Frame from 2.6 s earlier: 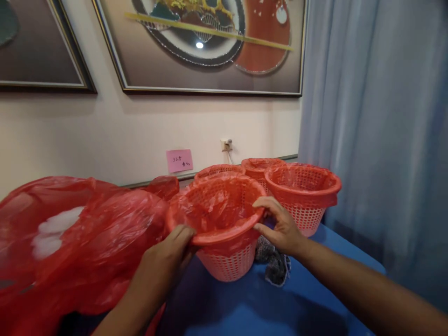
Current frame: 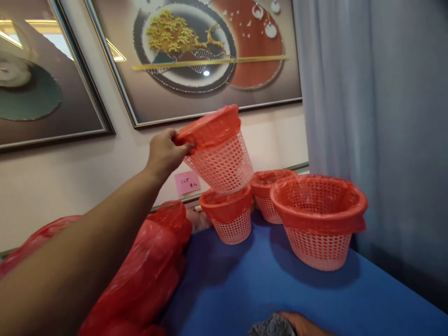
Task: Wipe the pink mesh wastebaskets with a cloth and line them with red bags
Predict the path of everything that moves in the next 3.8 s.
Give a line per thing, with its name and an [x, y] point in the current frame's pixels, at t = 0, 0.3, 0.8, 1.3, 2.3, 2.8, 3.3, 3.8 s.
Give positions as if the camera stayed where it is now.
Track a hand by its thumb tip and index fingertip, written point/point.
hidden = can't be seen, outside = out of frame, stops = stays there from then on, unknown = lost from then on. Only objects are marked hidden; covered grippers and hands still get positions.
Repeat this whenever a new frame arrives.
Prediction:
pink mesh wastebasket lined with a red bag: [216, 151] [216, 174] [223, 190] [226, 200] stops
gray cloth: hidden hidden hidden hidden [264, 312] [259, 301] [259, 302] [260, 308]
filled red plastic bag: hidden hidden hidden hidden hidden hidden [5, 260] outside
left hand: [193, 147]/[184, 145] [208, 171]/[204, 171] [220, 193]/[217, 190] [231, 295]/[236, 282] outside unknown

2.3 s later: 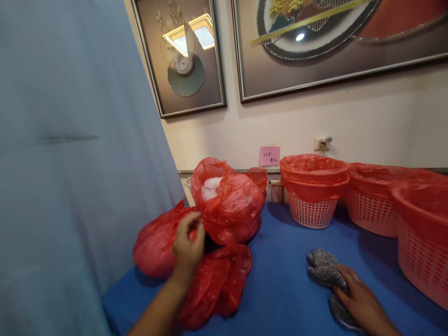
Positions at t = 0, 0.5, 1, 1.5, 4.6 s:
gray cloth: [330, 280] [325, 269] [324, 269] [327, 275] hidden
pale pink mesh wastebasket: hidden hidden [175, 172] [177, 124] [328, 245]
filled red plastic bag: hidden hidden [186, 163] [173, 110] [332, 234]
right hand: [336, 285]/[330, 267] [332, 281]/[328, 266] [332, 282]/[328, 266] [333, 282]/[327, 265] [379, 292]/[362, 283]

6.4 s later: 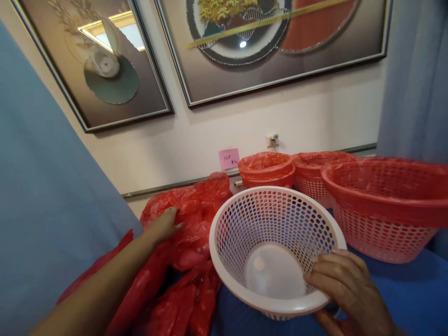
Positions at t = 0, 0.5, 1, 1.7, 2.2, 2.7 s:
gray cloth: hidden [334, 284] [334, 284] [364, 277] [282, 248] [294, 253]
pale pink mesh wastebasket: [277, 252] [234, 284] [249, 243] [272, 248] [269, 251] [262, 242]
left hand: [184, 222]/[182, 214] [250, 232]/[252, 230] [216, 245]/[213, 227] [255, 281]/[255, 276] [255, 247]/[254, 236] [264, 288]/[263, 267]

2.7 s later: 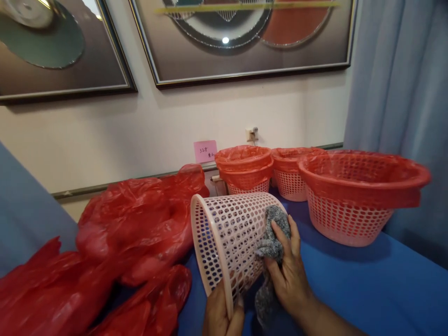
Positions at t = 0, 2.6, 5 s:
gray cloth: [272, 250] [302, 258] [307, 259]
pale pink mesh wastebasket: [237, 243] [251, 225] hidden
left hand: [236, 298]/[237, 272] [274, 304]/[268, 275] unknown
right hand: [265, 254]/[272, 224] [283, 300]/[269, 270] [283, 320]/[266, 289]

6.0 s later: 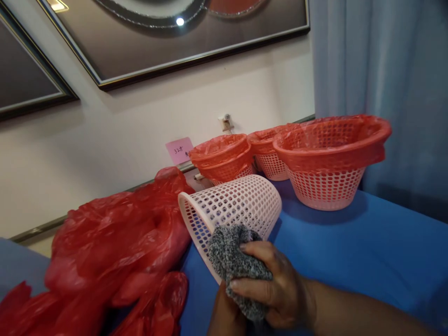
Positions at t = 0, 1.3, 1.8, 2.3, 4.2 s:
gray cloth: [238, 263] [245, 249] [259, 234] [246, 263] [274, 223]
pale pink mesh wastebasket: hidden [229, 223] [231, 231] hidden [226, 242]
right hand: [249, 302]/[233, 283] [262, 280]/[239, 261] [268, 245]/[254, 223] [263, 287]/[238, 269] [270, 214]/[271, 195]

